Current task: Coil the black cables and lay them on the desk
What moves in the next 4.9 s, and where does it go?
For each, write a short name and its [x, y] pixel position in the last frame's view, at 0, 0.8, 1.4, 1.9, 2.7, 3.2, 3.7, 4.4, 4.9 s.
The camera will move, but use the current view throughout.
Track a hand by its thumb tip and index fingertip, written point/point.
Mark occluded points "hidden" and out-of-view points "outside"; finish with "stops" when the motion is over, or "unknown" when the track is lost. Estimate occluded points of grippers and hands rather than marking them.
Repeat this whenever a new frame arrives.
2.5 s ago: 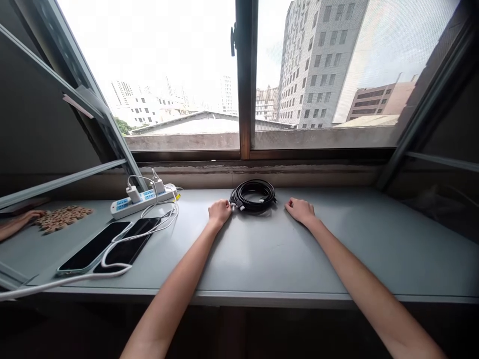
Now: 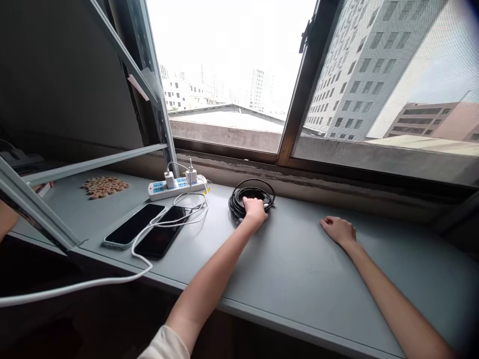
black cable: [253, 196] [233, 189] [255, 176] [289, 219] [290, 222] [299, 223] [315, 207] [311, 143] [318, 148]
black cable: [250, 203] [228, 200] stops
black cable bundle: [249, 206] [228, 204] [229, 200] stops
left hand: [268, 215]/[259, 210] [246, 186]/[243, 189] [268, 183]/[265, 180] [314, 238]/[303, 240] [316, 247]/[306, 243] [323, 246]/[308, 250] [313, 189]/[314, 202] [294, 117]/[289, 137] [270, 102]/[271, 126]
right hand: [323, 221]/[325, 228] [324, 224]/[326, 230] [320, 220]/[320, 229] [304, 216]/[303, 224] [309, 215]/[304, 226] [318, 208]/[319, 221] [323, 186]/[325, 204] [420, 108]/[376, 126] [438, 125]/[421, 134]

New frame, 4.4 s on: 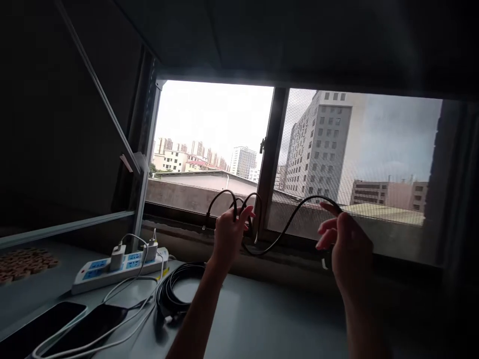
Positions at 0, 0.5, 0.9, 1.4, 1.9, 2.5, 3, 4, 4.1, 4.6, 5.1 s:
black cable: [273, 227] [280, 237] [295, 251] [288, 259] [267, 241] [290, 245] [300, 242] [284, 243] [284, 242] [306, 244] [268, 258]
left hand: [252, 206]/[253, 220] [229, 195]/[235, 211] [231, 195]/[233, 215] [244, 201]/[247, 229] [246, 202]/[246, 245] [259, 210]/[257, 236] [313, 255]/[293, 282] [269, 221]/[259, 247] [270, 221]/[260, 246] [290, 234]/[275, 260] [263, 230]/[242, 237]
right hand: [341, 214]/[320, 220] [359, 230]/[351, 235] [396, 226]/[387, 244] [355, 220]/[363, 260] [317, 228]/[298, 226] [326, 226]/[316, 223] [298, 235]/[295, 241] [297, 231]/[292, 230] [296, 233]/[292, 231] [323, 225]/[318, 231] [281, 231]/[280, 230]

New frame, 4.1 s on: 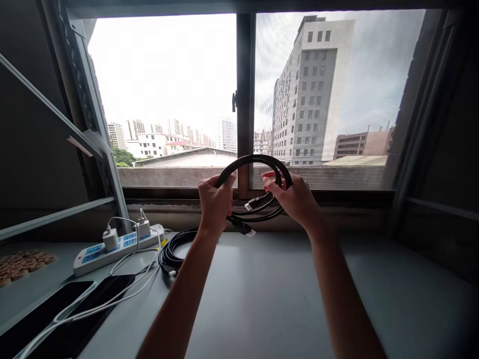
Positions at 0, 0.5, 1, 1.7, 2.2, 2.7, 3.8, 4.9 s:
black cable: [254, 189] [272, 186] [240, 205] [232, 198] [229, 254] [247, 317] [249, 323] [245, 248]
left hand: [237, 172]/[229, 195] [257, 181]/[245, 205] [233, 182]/[214, 193] [219, 161]/[204, 191] [205, 208]/[190, 252] [237, 328]/[218, 286] [231, 332]/[232, 305] outside/[247, 319]
right hand: [266, 180]/[263, 181] [287, 166]/[284, 173] [249, 179]/[251, 180] [255, 167]/[257, 193] [261, 222]/[244, 198] [269, 289]/[264, 279] [254, 342]/[260, 290] [245, 264]/[252, 242]

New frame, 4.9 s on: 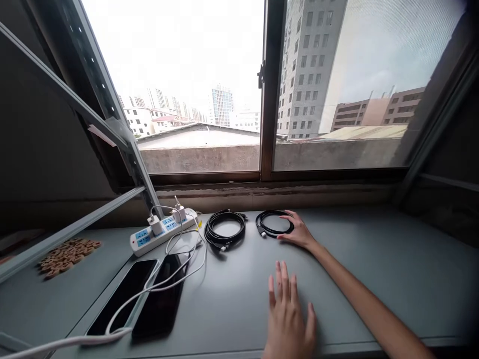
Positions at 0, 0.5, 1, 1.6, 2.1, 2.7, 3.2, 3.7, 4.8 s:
black cable: [225, 227] [225, 227] [225, 227] [225, 227] [225, 227] [226, 232] [224, 226] [225, 224] [330, 143]
left hand: [311, 303]/[298, 276] [316, 318]/[297, 282] [304, 306]/[292, 279] [340, 279]/[334, 272] [330, 261]/[324, 256] [250, 227]/[241, 218] [241, 221]/[241, 227] [240, 222]/[240, 222] [291, 146]/[282, 169]
right hand: [277, 236]/[280, 218] [276, 236]/[282, 219] [277, 232]/[281, 219] [295, 214]/[289, 211] [298, 224]/[289, 224] [292, 225]/[288, 224] [289, 227]/[285, 227] [293, 232]/[289, 238] [404, 123]/[378, 145]

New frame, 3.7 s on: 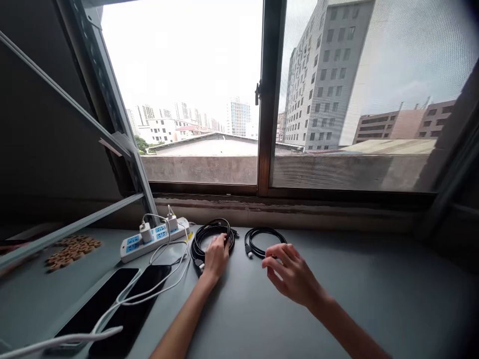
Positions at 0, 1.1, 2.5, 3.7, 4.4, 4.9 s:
black cable: [213, 241] [286, 178] [312, 190] [332, 197] [317, 213] [337, 209]
left hand: [228, 241]/[229, 240] [238, 181]/[243, 199] [264, 178]/[258, 217] [292, 184]/[292, 203] [283, 185]/[277, 214] [299, 200]/[299, 217]
right hand: [274, 264]/[268, 270] [393, 154]/[366, 177] [387, 166]/[359, 165] [358, 176]/[359, 174] [343, 195]/[354, 222] [394, 183]/[410, 225]

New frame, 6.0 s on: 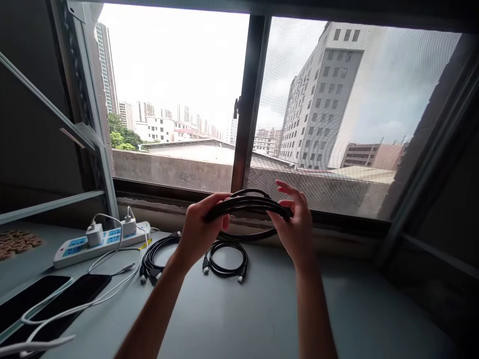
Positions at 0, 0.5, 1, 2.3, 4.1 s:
black cable: [249, 212] [235, 234] [234, 243] [215, 222] [231, 253]
left hand: [230, 210]/[237, 202] [215, 221]/[207, 224] [200, 199]/[206, 216] [196, 190]/[194, 215] [212, 255]/[215, 240]
right hand: [268, 204]/[276, 185] [247, 236]/[275, 245] [245, 240]/[256, 270] [233, 214]/[238, 212] [241, 243]/[243, 240]

